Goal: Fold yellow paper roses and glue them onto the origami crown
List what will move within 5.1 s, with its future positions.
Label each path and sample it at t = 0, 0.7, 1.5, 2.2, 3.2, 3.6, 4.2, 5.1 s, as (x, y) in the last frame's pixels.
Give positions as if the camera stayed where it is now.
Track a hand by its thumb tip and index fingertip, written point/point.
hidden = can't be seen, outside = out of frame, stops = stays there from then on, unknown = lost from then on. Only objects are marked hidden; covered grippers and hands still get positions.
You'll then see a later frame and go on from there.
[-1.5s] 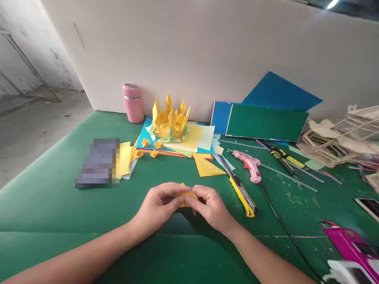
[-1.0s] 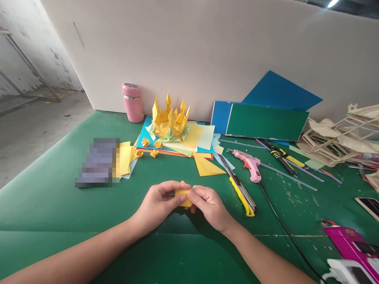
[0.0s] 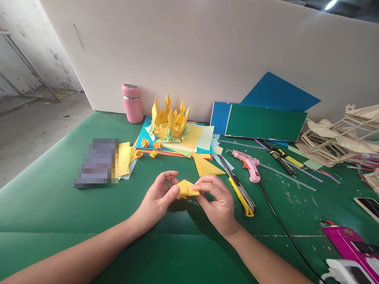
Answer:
small folded yellow paper: (187, 189) (180, 186) (178, 185) (180, 187) (179, 190) (182, 187) (183, 184) (184, 188)
left hand: (181, 182)/(179, 176) (185, 186)/(183, 183) (187, 188)/(183, 183) (187, 192)/(186, 188) (185, 187)/(179, 184) (184, 188)/(182, 186) (182, 186)/(181, 178) (190, 195)/(190, 184)
right hand: (197, 188)/(191, 191) (186, 193)/(183, 187) (187, 191)/(184, 193) (188, 189)/(191, 193) (188, 190)/(194, 189) (196, 190)/(190, 193) (191, 187)/(183, 191) (185, 193)/(181, 194)

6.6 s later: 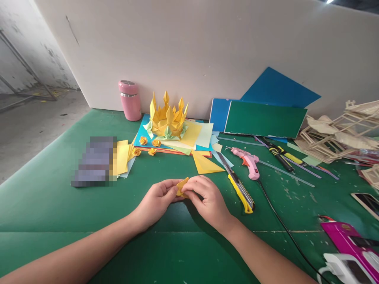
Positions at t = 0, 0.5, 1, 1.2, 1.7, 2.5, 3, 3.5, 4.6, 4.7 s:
left hand: (186, 185)/(189, 185) (185, 182)/(183, 182) (187, 190)/(184, 179) (187, 190)/(187, 181) (189, 196)/(195, 183) (188, 191)/(190, 183) (188, 191)/(192, 187) (188, 197)/(186, 179) (184, 192)/(186, 191) (185, 192)/(186, 191)

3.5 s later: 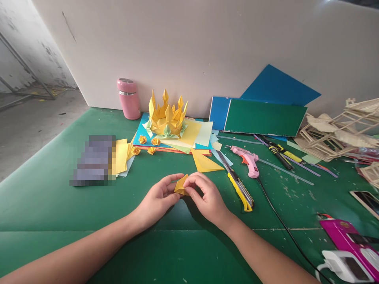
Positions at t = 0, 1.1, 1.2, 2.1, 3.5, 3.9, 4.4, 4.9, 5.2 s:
left hand: (187, 195)/(185, 177) (183, 190)/(185, 189) (184, 191)/(185, 189) (190, 189)/(187, 189) (182, 177)/(175, 181) (184, 179)/(176, 185) (187, 185)/(179, 187) stops
right hand: (188, 185)/(185, 190) (185, 187)/(187, 191) (185, 187)/(188, 190) (186, 186)/(188, 191) (184, 188)/(179, 192) (187, 185)/(186, 194) (188, 186)/(190, 196) (185, 186)/(188, 180) (187, 182)/(188, 187)

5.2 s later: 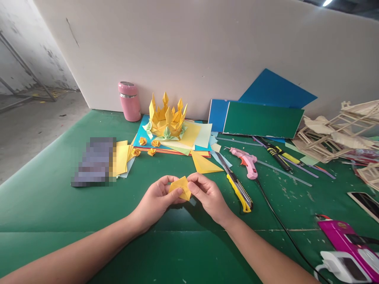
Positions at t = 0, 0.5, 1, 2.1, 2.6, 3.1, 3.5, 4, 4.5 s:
right hand: (187, 183)/(188, 189) (184, 187)/(187, 191) (183, 191)/(186, 194) (186, 190)/(183, 188) (184, 191)/(179, 184) (188, 185)/(186, 189) (190, 185)/(192, 191) (188, 188)/(191, 194) (187, 188)/(191, 191)

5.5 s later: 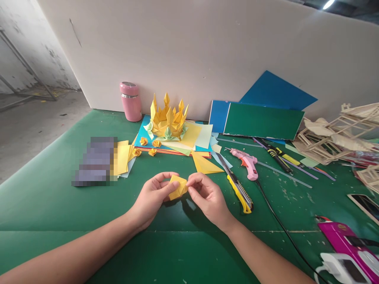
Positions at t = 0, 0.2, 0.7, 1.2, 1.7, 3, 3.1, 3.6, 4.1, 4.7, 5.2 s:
small folded yellow paper: (178, 187) (178, 186) (177, 193) (179, 196) (181, 198) (186, 196) (186, 196) (191, 189) (191, 187) (186, 193) (178, 185)
left hand: (183, 181)/(177, 178) (182, 180)/(172, 178) (182, 183)/(182, 184) (183, 197)/(186, 188) (187, 207)/(190, 190) (178, 203)/(183, 184) (176, 203)/(182, 184) (146, 175)/(152, 159) unknown
right hand: (190, 188)/(187, 189) (191, 189)/(182, 192) (182, 197)/(175, 198) (181, 196)/(179, 202) (181, 194)/(183, 201) (180, 195)/(178, 185) (180, 195)/(178, 185) (187, 187)/(188, 172) (188, 185)/(189, 173) (182, 191)/(182, 176) (187, 189)/(181, 192)

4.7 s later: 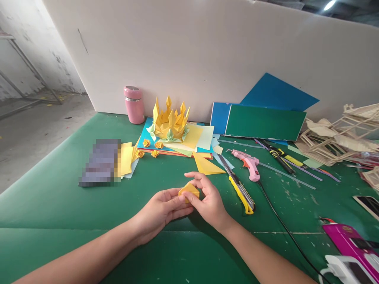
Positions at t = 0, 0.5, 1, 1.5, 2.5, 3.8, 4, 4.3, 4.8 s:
small folded yellow paper: (189, 192) (181, 185) (181, 187) (181, 188) (183, 189) (185, 189) (183, 187) (182, 188) (183, 191)
left hand: (191, 194)/(198, 194) (180, 187)/(181, 189) (183, 184)/(183, 195) (183, 182)/(186, 193) (185, 185)/(191, 192) (188, 191)/(185, 186) (185, 189)/(177, 187) (181, 188)/(174, 183) (180, 189)/(175, 185)
right hand: (185, 191)/(185, 177) (190, 189)/(184, 191) (186, 190)/(182, 193) (188, 191)/(182, 193) (187, 188)/(187, 193) (188, 191)/(191, 182) (188, 189)/(193, 190) (187, 194)/(195, 198) (186, 201)/(193, 202)

